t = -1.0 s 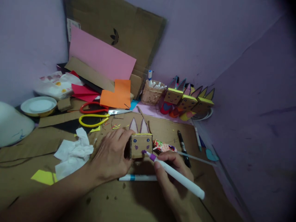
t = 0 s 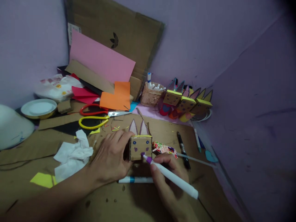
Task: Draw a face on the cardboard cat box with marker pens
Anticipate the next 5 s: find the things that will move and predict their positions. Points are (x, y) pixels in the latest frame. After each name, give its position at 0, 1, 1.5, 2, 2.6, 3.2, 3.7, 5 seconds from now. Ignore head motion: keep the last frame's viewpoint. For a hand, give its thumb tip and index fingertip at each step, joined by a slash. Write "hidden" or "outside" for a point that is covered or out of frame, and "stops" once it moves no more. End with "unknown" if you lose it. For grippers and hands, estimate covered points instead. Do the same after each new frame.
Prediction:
white marker with purple band: (172, 177) (166, 176) (166, 175) (166, 177) (165, 174) (165, 176) (190, 171) (178, 170)
right hand: (155, 164)/(154, 167) (149, 165)/(149, 163) (150, 162)/(150, 162) (148, 165)/(148, 165) (148, 161)/(148, 162) (148, 163)/(149, 166) (172, 156)/(170, 162) (161, 156)/(160, 164)

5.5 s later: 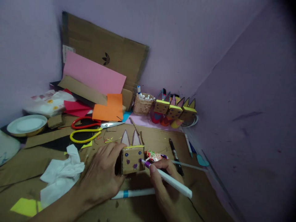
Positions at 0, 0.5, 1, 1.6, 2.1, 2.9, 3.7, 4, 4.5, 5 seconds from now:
white marker with purple band: (168, 178) (167, 179) (169, 178) (167, 179) (167, 178) (174, 177) (182, 188) (177, 192) (193, 185) (172, 204)
white marker cap: hidden hidden hidden hidden hidden hidden (114, 165) (119, 178) (109, 151) (122, 182)
left hand: (122, 168)/(127, 148) (122, 166)/(127, 149) (122, 167)/(127, 148) (121, 167)/(127, 148) (121, 167)/(127, 148) (126, 166)/(127, 145) (114, 169)/(126, 161) (124, 185)/(131, 184) (116, 160)/(120, 150) (123, 191)/(137, 185)
right hand: (152, 165)/(152, 173) (151, 168)/(151, 175) (153, 165)/(153, 173) (151, 167)/(151, 174) (152, 167)/(152, 173) (157, 164)/(156, 171) (164, 171)/(162, 180) (160, 174)/(158, 184) (181, 164)/(165, 158) (157, 181)/(146, 187)

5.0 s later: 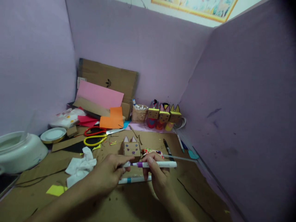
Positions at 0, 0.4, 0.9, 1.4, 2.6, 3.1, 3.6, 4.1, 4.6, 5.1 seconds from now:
cardboard cat box with purple face: (132, 150) (132, 150) (132, 150) (132, 150) (132, 150) (132, 150) (132, 150) (132, 150) (130, 145) (112, 133)
white marker with purple band: (155, 165) (149, 166) (141, 170) (141, 173) (156, 163) (208, 161) (206, 169) stops
white marker cap: (126, 165) (127, 168) (120, 174) (122, 183) hidden hidden hidden hidden hidden hidden
white marker with blue band: (135, 179) (135, 179) hidden hidden (150, 165) (206, 164) (202, 171) stops
left hand: (127, 169)/(137, 167) (129, 172)/(137, 165) (132, 152)/(133, 166) (127, 161)/(133, 177) unknown
right hand: (148, 157)/(142, 165) (142, 160)/(142, 167) (135, 167)/(135, 175) (132, 174)/(132, 182) (160, 196)/(152, 169) (214, 175)/(209, 161) (203, 195)/(201, 184) (142, 155)/(142, 146) (138, 156)/(141, 147) (141, 150)/(143, 137)

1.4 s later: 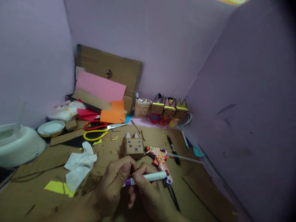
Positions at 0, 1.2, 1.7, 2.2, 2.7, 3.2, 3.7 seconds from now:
cardboard cat box with purple face: (134, 147) (134, 147) (134, 147) (134, 147) (134, 147) (133, 142) (113, 128)
white marker with purple band: (147, 178) (163, 164) (217, 161) (217, 171) stops
white marker with blue band: hidden (156, 165) (215, 164) (213, 172) stops
right hand: (136, 174)/(135, 182) (165, 197)/(156, 168) (222, 175)/(216, 160) (211, 197)/(208, 184) (146, 152)/(146, 143) (141, 153)/(144, 143) (146, 148)/(148, 134)

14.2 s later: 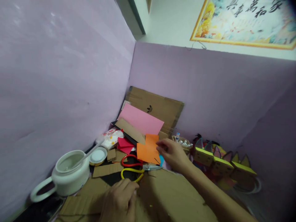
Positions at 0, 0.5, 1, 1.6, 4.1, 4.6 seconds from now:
long cardboard strip: (130, 131) (128, 129) (158, 105) (192, 203) (132, 134) (132, 134)
large cardboard sheet with logo: (151, 112) (151, 112) (151, 112) (151, 112) (149, 100) (151, 97)
right hand: (159, 147)/(156, 146) (133, 131)/(135, 128) (159, 105)/(156, 107) (200, 205)/(190, 204) (170, 93)/(176, 87) (173, 90)/(178, 85)

